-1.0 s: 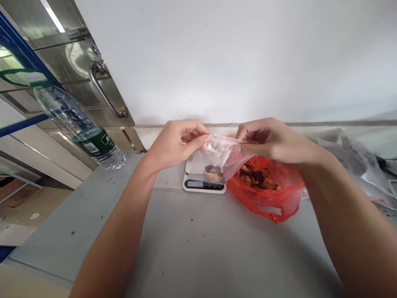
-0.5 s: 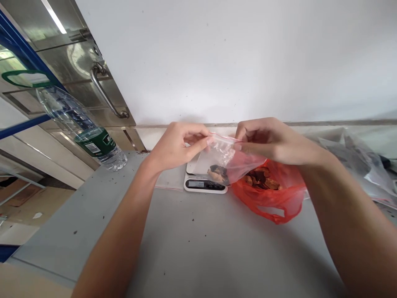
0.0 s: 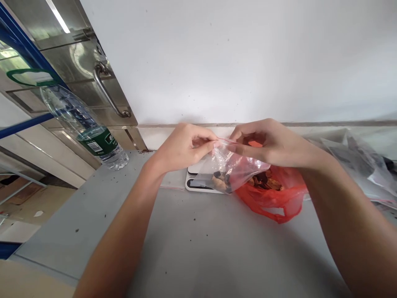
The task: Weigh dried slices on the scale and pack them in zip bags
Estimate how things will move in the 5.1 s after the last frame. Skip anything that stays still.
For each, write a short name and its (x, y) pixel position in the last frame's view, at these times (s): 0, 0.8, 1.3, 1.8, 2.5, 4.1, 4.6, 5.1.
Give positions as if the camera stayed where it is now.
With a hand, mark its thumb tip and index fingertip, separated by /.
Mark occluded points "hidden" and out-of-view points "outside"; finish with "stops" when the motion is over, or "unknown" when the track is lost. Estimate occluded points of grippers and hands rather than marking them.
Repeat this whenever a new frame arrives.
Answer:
clear zip bag with dried slices: (231, 168) (217, 160) (229, 133) (254, 151) (326, 160) (343, 159) stops
left hand: (219, 142)/(217, 156) (204, 138)/(203, 150) (214, 154)/(213, 144) (239, 145)/(233, 142) (303, 187)/(295, 189) (242, 182)/(232, 176) (240, 177)/(229, 176) (240, 179)/(233, 177)
right hand: (221, 150)/(233, 157) (226, 152)/(236, 157) (251, 133)/(272, 141) (264, 155)/(251, 158) (337, 169)/(322, 148) (251, 163)/(258, 165) (237, 176)/(242, 174) (250, 168)/(256, 169)

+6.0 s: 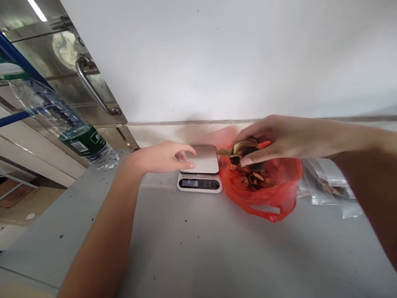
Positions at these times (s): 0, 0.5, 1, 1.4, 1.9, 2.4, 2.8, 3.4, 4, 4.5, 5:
clear zip bag: (159, 180) (159, 180) (159, 180) (159, 180) (158, 173) (159, 173) (157, 169) (156, 163) (157, 167) stops
handful of brown dried slices: (243, 152) (187, 152) (189, 161) stops
tan dried slice: hidden hidden (207, 163) (207, 163) (208, 155) (221, 153) (223, 154) (223, 158) hidden hidden hidden
left hand: (194, 165)/(194, 157) (183, 169)/(183, 153) (185, 162)/(186, 157) (171, 161)/(173, 159) (162, 193)/(165, 176) (163, 190)/(164, 177) (160, 182)/(160, 182) (160, 173)/(163, 167) stops
right hand: (236, 160)/(244, 159) (194, 160)/(189, 160) (196, 156)/(192, 149) (204, 156)/(202, 150) (211, 162)/(206, 157) (221, 161)/(219, 157) (223, 160)/(221, 157) (222, 164)/(223, 165) unknown

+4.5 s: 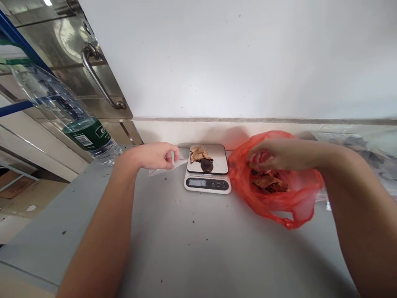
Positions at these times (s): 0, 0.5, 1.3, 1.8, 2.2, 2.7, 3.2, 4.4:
clear zip bag: (166, 165) (167, 165) (164, 159) (178, 156) (180, 147) (158, 164) (163, 167) (172, 172)
small brown dried slice: hidden (258, 163) (214, 157) (214, 157) (214, 157) (214, 157) hidden hidden
left hand: (169, 172)/(171, 166) (168, 172)/(169, 166) (178, 162)/(171, 159) (190, 141)/(185, 139) (204, 167)/(200, 125) (183, 171)/(177, 157) (189, 174)/(187, 166) (197, 179)/(191, 167)
right hand: (262, 165)/(263, 171) (268, 167)/(268, 167) (212, 149)/(205, 144) (199, 148)/(207, 155) (182, 142)/(206, 152) (200, 171)/(199, 149) (220, 164)/(211, 159) (210, 161)/(202, 158)

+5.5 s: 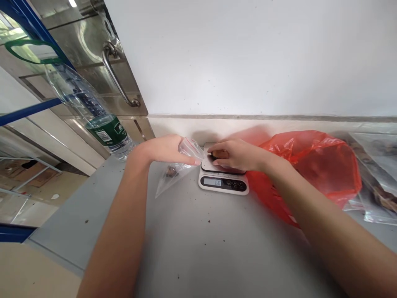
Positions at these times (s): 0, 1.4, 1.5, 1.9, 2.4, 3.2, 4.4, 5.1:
clear zip bag: (178, 167) (192, 171) (193, 170) (189, 168) (188, 170) (196, 166) (252, 160) (246, 137)
handful of brown dried slices: (214, 156) (227, 149) (222, 147) (186, 176) (185, 178) (196, 176) hidden hidden
left hand: (197, 169)/(189, 164) (222, 175)/(208, 166) (222, 173)/(209, 163) (210, 169)/(204, 160) (208, 173)/(202, 163) (219, 168)/(213, 159) (245, 137)/(226, 123) (245, 108)/(224, 112)
right hand: (215, 162)/(205, 158) (216, 160)/(210, 143) (209, 156)/(205, 135) (224, 163)/(224, 148) (220, 167)/(221, 163) (217, 151)/(211, 149) (285, 146)/(304, 149) (265, 138)/(270, 130)

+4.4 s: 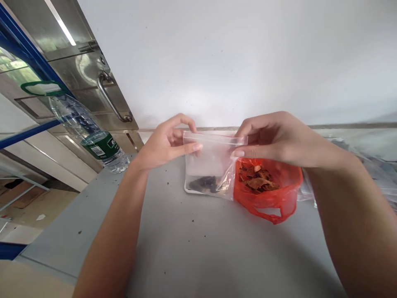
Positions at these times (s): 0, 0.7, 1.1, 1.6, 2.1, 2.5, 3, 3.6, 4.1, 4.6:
clear zip bag: (211, 164) (209, 148) (209, 144) (214, 149) (215, 154) (219, 161) (224, 165) (224, 167) (226, 170) (216, 157)
handful of brown dried slices: (208, 184) (204, 167) (205, 162) (213, 168) (211, 171) (214, 178) (218, 181) (215, 183) (217, 187) (208, 173)
left hand: (206, 148)/(194, 138) (205, 127)/(193, 129) (199, 124)/(189, 127) (207, 128)/(196, 135) (200, 132)/(201, 140) (210, 139)/(210, 149) (214, 140)/(215, 147) (216, 140)/(216, 145) (217, 141)/(216, 150) (214, 139)/(210, 149)
right hand: (224, 154)/(241, 155) (221, 148)/(226, 142) (216, 153)/(226, 153) (223, 130)/(235, 142) (227, 141)/(243, 148) (227, 149)/(250, 153) (222, 151)/(239, 157) (215, 149)/(237, 153) (209, 151)/(233, 158) (219, 148)/(245, 155)

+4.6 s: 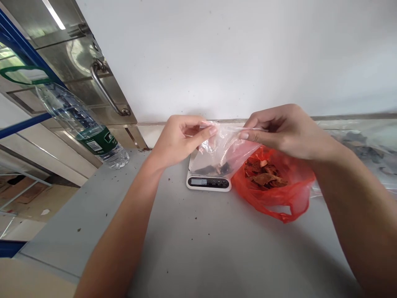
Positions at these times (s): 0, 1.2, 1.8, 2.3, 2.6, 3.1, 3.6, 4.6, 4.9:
clear zip bag: (222, 151) (292, 143) (363, 161) (357, 159) stops
handful of brown dried slices: (212, 169) (252, 148) (337, 133) (328, 139) stops
left hand: (220, 130)/(215, 142) (266, 152)/(257, 125) (302, 176)/(291, 177) (213, 164)/(201, 174) (198, 168)/(193, 176) (204, 172)/(206, 176) (205, 177)/(209, 177) (207, 179)/(212, 177) (207, 180)/(214, 181)
right hand: (228, 140)/(256, 148) (316, 138)/(297, 144) (318, 174)/(303, 146) (300, 149)/(339, 166) (288, 156)/(276, 165) (272, 168)/(263, 166) (274, 171)/(262, 169) (281, 169)/(267, 166) (277, 170)/(265, 168)

